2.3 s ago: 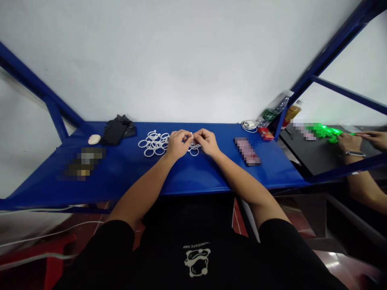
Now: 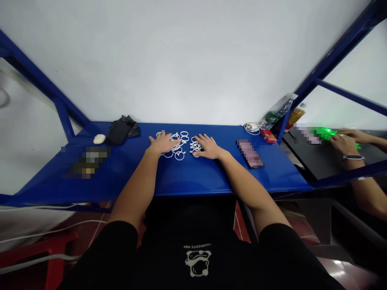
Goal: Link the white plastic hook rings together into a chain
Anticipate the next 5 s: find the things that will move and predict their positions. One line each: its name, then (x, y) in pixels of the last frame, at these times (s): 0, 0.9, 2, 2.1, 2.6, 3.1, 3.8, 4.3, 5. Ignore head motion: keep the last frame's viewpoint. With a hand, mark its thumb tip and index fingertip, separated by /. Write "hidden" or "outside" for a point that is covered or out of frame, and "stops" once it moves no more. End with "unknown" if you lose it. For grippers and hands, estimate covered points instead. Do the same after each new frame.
pile of white plastic rings: (174, 145) (178, 147) (182, 145) (182, 145) (184, 144) (185, 143) (185, 140) (184, 139) (184, 136)
left hand: (180, 140)/(172, 135) (173, 139)/(163, 139) (178, 147)/(169, 153) (179, 147)/(170, 152) (181, 141)/(178, 136) (189, 152)/(183, 134) (192, 150)/(185, 135) (190, 146)/(184, 136) (186, 136)/(181, 130)

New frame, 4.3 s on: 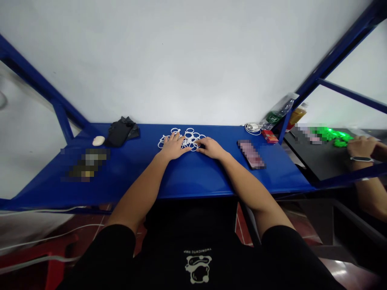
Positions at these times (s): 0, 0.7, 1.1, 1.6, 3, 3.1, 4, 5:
pile of white plastic rings: (185, 139) (184, 137) (176, 136) stops
white plastic hook ring: hidden hidden hidden hidden (198, 152) (198, 156) (194, 160) (194, 160)
left hand: (191, 147)/(185, 136) (186, 137)/(182, 130) (195, 141)/(195, 140) (194, 141)/(194, 142) (200, 153)/(192, 156) (201, 157)/(192, 158) (194, 149)/(193, 147) (179, 135)/(178, 123)
right hand: (196, 150)/(193, 143) (199, 142)/(197, 140) (196, 138)/(194, 140) (195, 142)/(193, 141) (203, 144)/(196, 139) (202, 146)/(196, 141) (202, 144)/(197, 136) (200, 137)/(199, 132)

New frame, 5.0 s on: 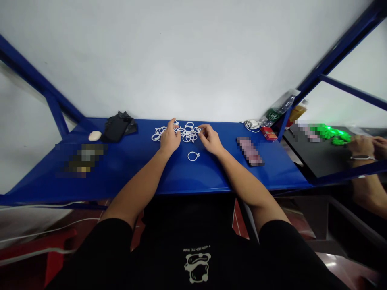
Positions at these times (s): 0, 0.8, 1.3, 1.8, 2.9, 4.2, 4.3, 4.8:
white plastic hook ring: (178, 130) (193, 136) (193, 141) (192, 142) (201, 151) stops
left hand: (178, 131)/(177, 119) (191, 138)/(193, 134) (188, 140)/(191, 141) (187, 141)/(193, 142) (188, 139)/(189, 140) (179, 133)/(181, 130) (180, 134)/(182, 131) (183, 134)/(185, 131)
right hand: (199, 133)/(198, 128) (199, 137)/(194, 132) (196, 142)/(191, 138) (195, 144)/(191, 140) (202, 139)/(200, 140) (205, 135)/(197, 135) (203, 136)/(194, 133) (195, 147)/(185, 140)

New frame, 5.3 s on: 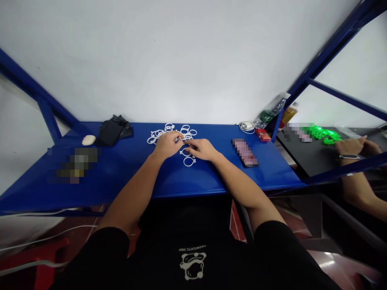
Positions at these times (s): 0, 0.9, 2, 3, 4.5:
white plastic hook ring: (178, 139) (191, 148) (192, 151) (192, 151) hidden
left hand: (179, 140)/(184, 139) (188, 150)/(195, 145) (187, 146)/(189, 148) (181, 136)/(177, 127) (184, 138)/(184, 134)
right hand: (186, 149)/(183, 144) (194, 143)/(189, 141) (198, 138)/(193, 131) (193, 137)/(190, 135) (193, 146)/(189, 145)

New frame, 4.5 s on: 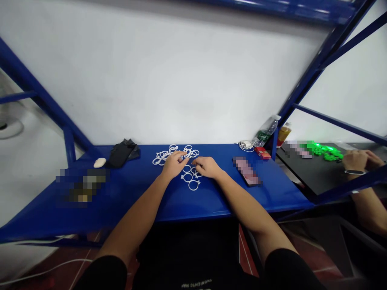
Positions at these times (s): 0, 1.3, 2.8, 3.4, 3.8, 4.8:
left hand: (187, 158)/(187, 155) (183, 164)/(185, 164) (184, 158)/(186, 157) (185, 165)/(189, 163) (187, 165)/(192, 165) (194, 169)/(196, 167)
right hand: (196, 166)/(191, 165) (201, 152)/(201, 152) (197, 167)/(192, 164) (198, 161)/(196, 153) (200, 160)/(198, 159) (200, 157)/(197, 156)

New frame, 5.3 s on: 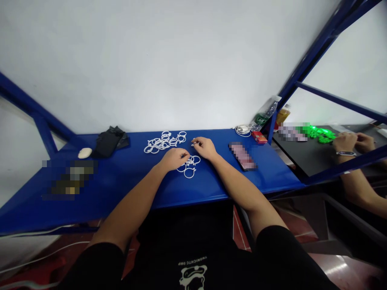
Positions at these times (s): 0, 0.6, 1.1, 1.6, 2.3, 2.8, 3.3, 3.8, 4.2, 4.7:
white plastic hook ring: hidden hidden hidden hidden hidden hidden (157, 142) (170, 140) (185, 146) (188, 148)
left hand: (188, 155)/(189, 159) (188, 155)/(188, 157) (184, 148)/(185, 146) (188, 151)/(189, 150) (164, 144)/(161, 140) (161, 141)/(157, 135) (156, 147)/(158, 142) (174, 139)/(173, 131) (184, 146)/(186, 143) (187, 149)/(188, 148)
right hand: (195, 144)/(190, 142) (196, 144)/(192, 147) (194, 145)/(187, 139) (192, 147)/(190, 146) (196, 144)/(192, 146) (197, 144)/(190, 138) (195, 145)/(188, 139) (187, 147)/(185, 140) (187, 146)/(186, 146) (191, 148)/(186, 148)

